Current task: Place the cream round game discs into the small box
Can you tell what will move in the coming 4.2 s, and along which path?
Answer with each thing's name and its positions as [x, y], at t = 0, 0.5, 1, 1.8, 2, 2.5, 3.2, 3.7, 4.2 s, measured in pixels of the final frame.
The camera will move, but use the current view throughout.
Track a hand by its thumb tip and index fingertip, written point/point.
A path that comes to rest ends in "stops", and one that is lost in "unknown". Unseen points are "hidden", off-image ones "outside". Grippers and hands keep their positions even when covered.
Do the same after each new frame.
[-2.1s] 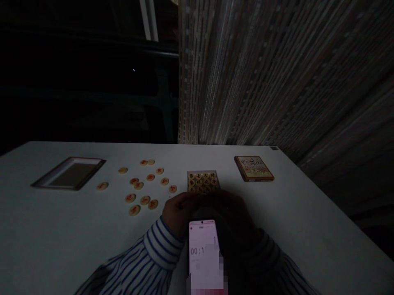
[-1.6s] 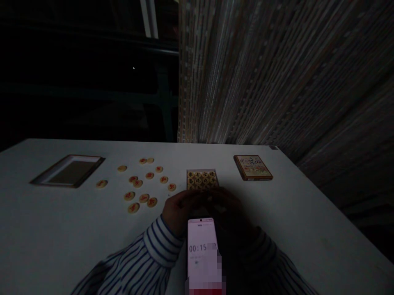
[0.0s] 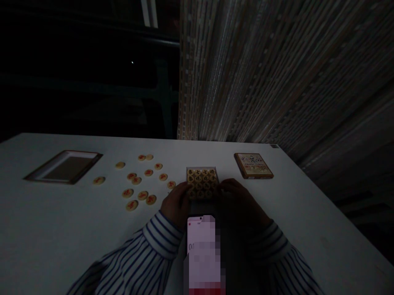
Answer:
left hand: [187, 195]/[191, 185] [186, 195]/[191, 186] [187, 195]/[192, 186] [186, 195]/[191, 186] [186, 196]/[190, 186] [187, 195]/[191, 186] [187, 194]/[191, 186] [172, 179]/[172, 170] [171, 202]/[174, 189]

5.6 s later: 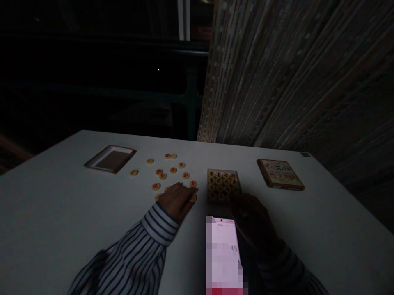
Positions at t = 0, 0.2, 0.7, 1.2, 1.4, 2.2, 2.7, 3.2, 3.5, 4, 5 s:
cream round disc with red character: [193, 197] [194, 195] [198, 195] [212, 186] [218, 190] hidden hidden hidden hidden hidden hidden
left hand: [192, 201]/[197, 190] [194, 199]/[197, 185] [202, 199]/[202, 189] [219, 192]/[213, 182] [227, 194]/[220, 184] [226, 196]/[223, 190] [224, 194]/[224, 190] [224, 195]/[224, 194] [218, 190]/[219, 189] [206, 185]/[205, 184] [206, 187]/[207, 186]
right hand: [233, 205]/[229, 204] [233, 204]/[229, 203] [233, 203]/[228, 206] [234, 201]/[231, 203] [236, 200]/[232, 202] [231, 204]/[226, 197] [231, 204]/[226, 196] [231, 204]/[227, 195] [235, 202]/[231, 194] [239, 198]/[236, 190] [232, 198]/[231, 191]

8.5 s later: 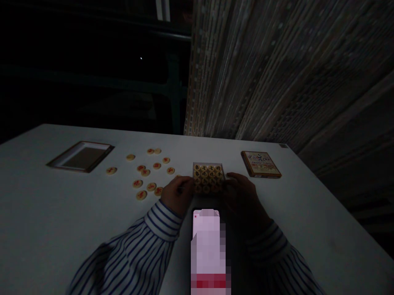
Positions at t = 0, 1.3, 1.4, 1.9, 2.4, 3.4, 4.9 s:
left hand: [192, 182]/[194, 182] [197, 189]/[199, 187] [199, 192]/[202, 189] [193, 183]/[196, 181] [179, 181]/[180, 175] [179, 181]/[180, 176] [199, 187]/[199, 178]
right hand: [225, 189]/[224, 183] [232, 185]/[231, 183] [232, 185]/[231, 184] [231, 184]/[229, 185] [225, 185]/[223, 183] [213, 191]/[209, 186] [214, 192]/[210, 187]

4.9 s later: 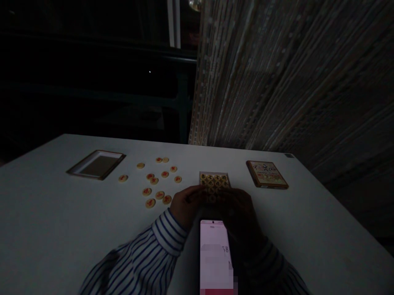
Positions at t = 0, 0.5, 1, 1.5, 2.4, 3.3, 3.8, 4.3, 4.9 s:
left hand: [205, 196]/[206, 187] [206, 196]/[208, 189] [208, 197]/[207, 195] [208, 196]/[211, 195] [197, 189]/[199, 188] stops

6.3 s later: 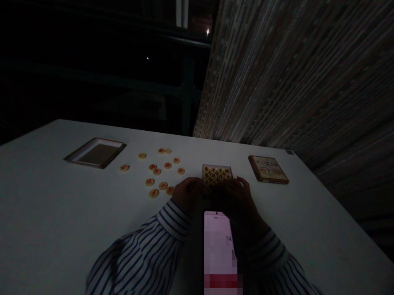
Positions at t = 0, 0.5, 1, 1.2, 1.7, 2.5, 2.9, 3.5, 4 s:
left hand: [201, 182]/[203, 183] [201, 182]/[203, 183] [203, 185]/[204, 186] [207, 188]/[207, 188] [173, 185]/[172, 178] [173, 196]/[173, 184] [172, 194]/[173, 185] [175, 190]/[175, 182] [178, 187]/[175, 180]
right hand: [218, 193]/[215, 191] [234, 187]/[231, 186] [237, 187]/[233, 185] [237, 186]/[232, 186] [231, 188]/[227, 185] [196, 215]/[188, 206] [195, 217]/[188, 210] [196, 216]/[189, 210] [199, 214]/[192, 209]

